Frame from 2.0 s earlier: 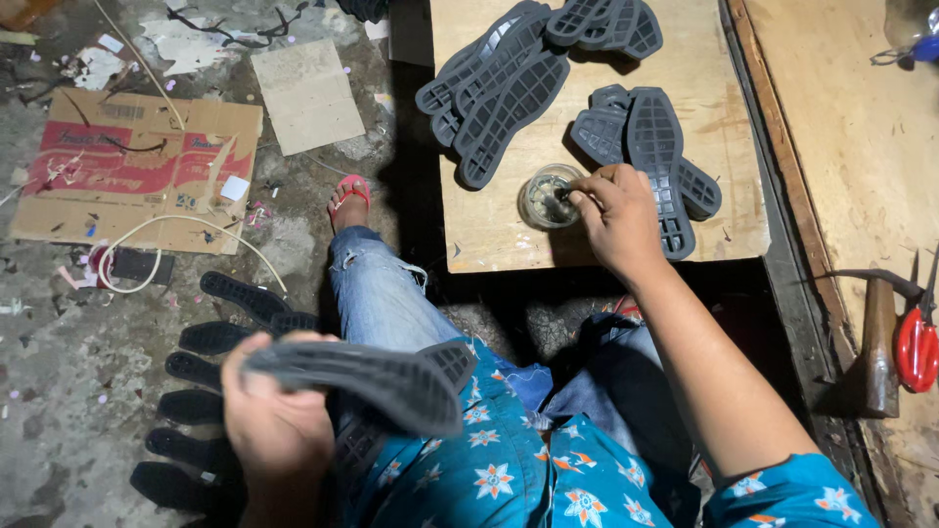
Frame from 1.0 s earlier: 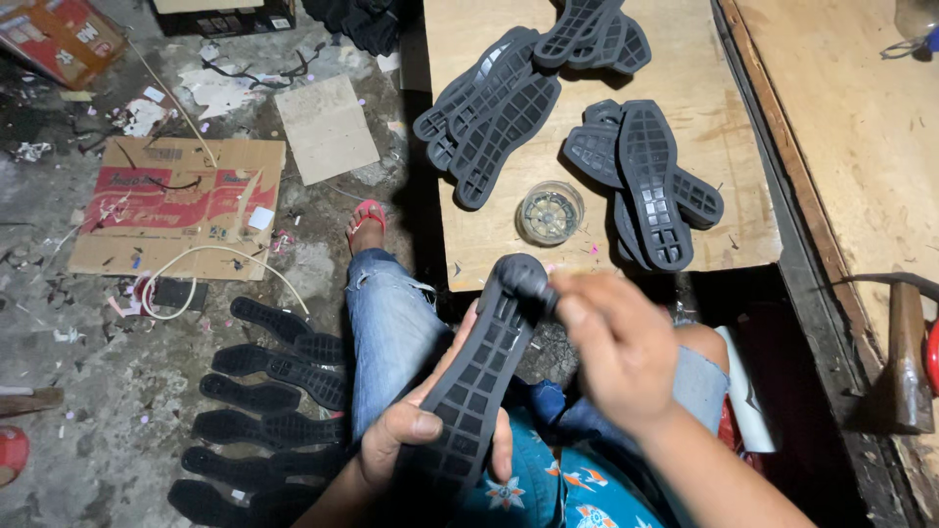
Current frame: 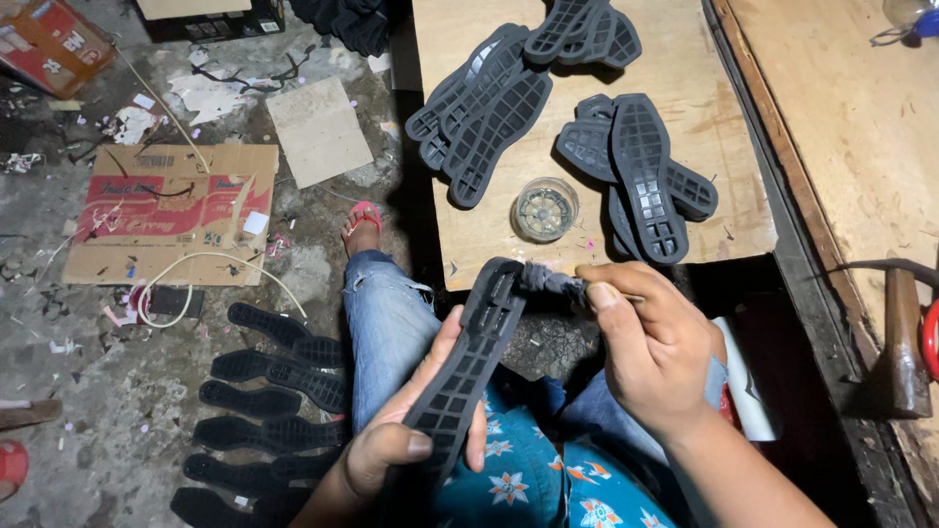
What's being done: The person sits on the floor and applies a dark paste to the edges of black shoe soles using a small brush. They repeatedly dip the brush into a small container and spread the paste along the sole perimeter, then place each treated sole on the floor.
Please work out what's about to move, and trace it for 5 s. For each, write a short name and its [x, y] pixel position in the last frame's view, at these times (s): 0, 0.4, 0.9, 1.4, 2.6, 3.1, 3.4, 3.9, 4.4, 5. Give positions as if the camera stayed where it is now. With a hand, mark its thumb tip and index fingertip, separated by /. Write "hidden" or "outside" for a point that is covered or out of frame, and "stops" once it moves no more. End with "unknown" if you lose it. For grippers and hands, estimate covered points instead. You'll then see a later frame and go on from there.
black shoe sole: [461, 375] [446, 385] [412, 383] [413, 366] [461, 315] [473, 278] [479, 269] [479, 277] [499, 296] [490, 331]
small paste brush: [569, 286] [555, 305] [564, 214] [571, 207] [515, 327] [512, 368] [492, 392] [498, 383] [478, 397] [543, 311]
left hand: [425, 442]/[461, 309] [391, 422]/[465, 312] [353, 391]/[450, 327] [359, 387]/[449, 309] [408, 321]/[470, 249] [424, 272]/[485, 197] [438, 258]/[491, 185] [449, 251]/[491, 200] [478, 271]/[514, 228] [395, 296]/[525, 248]
right hand: [598, 292]/[589, 279] [579, 311]/[569, 298] [569, 211]/[573, 204] [577, 203]/[581, 197] [535, 337]/[526, 324] [539, 358]/[529, 346] [522, 382]/[515, 366] [515, 399]/[509, 378] [500, 412]/[495, 389] [575, 323]/[563, 305]

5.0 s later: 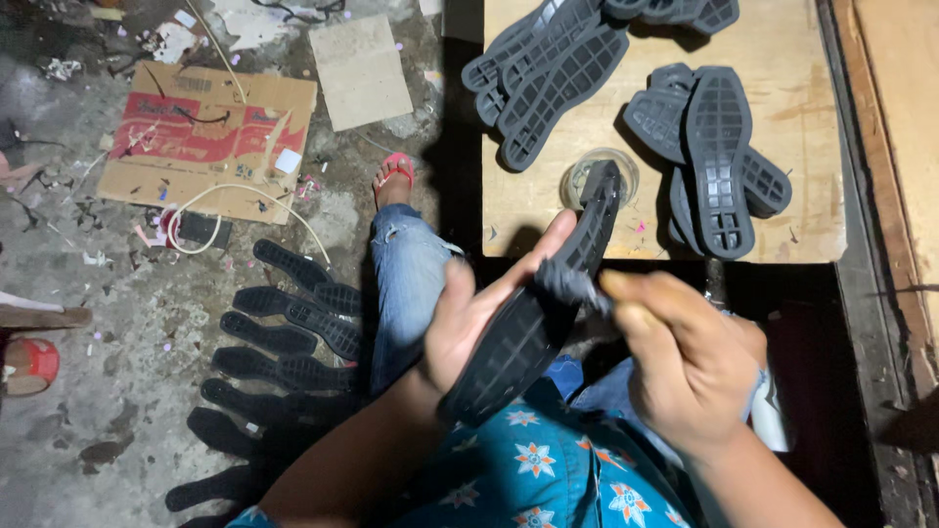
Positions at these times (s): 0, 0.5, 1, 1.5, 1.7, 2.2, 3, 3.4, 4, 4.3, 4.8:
black shoe sole: [534, 308] [517, 317] [511, 330] [501, 343] [503, 339] [497, 321] [512, 310] [529, 281] [524, 257] [529, 254] [519, 245]
small paste brush: [590, 295] [535, 304] [536, 308] [588, 275] [604, 266] [513, 355] [549, 325] [498, 373] [497, 367] [556, 311] [502, 386]
left hand: [443, 259]/[580, 226] [422, 230]/[553, 215] [427, 248]/[552, 235] [431, 275]/[546, 252] [441, 300]/[542, 256] [430, 255]/[540, 244] [468, 230]/[555, 234] [479, 236]/[552, 207] [478, 223]/[547, 175] [462, 220]/[543, 174] [457, 199]/[527, 158]
right hand: [622, 312]/[612, 291] [560, 355]/[541, 324] [557, 337]/[552, 313] [597, 293]/[595, 275] [622, 271]/[617, 256] [549, 337]/[549, 328] [551, 351]/[549, 316] [530, 370]/[524, 350] [529, 376]/[519, 353] [588, 332]/[587, 311] [537, 418]/[522, 385]

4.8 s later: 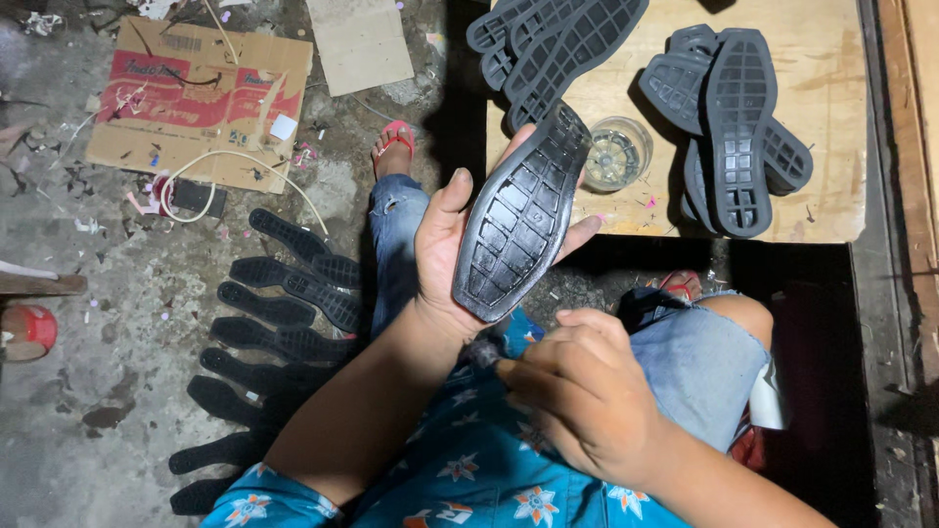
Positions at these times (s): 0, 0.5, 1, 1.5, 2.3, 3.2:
black shoe sole: [521, 217] [538, 234] [435, 285] [304, 327] [276, 478] [226, 468]
small paste brush: [497, 361] [491, 324] [618, 234] [644, 247] [637, 215] [613, 219]
left hand: [458, 167]/[533, 126] [498, 192]/[555, 154] [385, 275]/[451, 228] [274, 392]/[283, 354] [273, 489]/[267, 481] [276, 428]/[260, 415]
right hand: [532, 394]/[518, 360] [514, 359]/[509, 327] [642, 245]/[635, 231] [672, 250]/[659, 243] [664, 207]/[652, 200] [649, 206]/[627, 208]

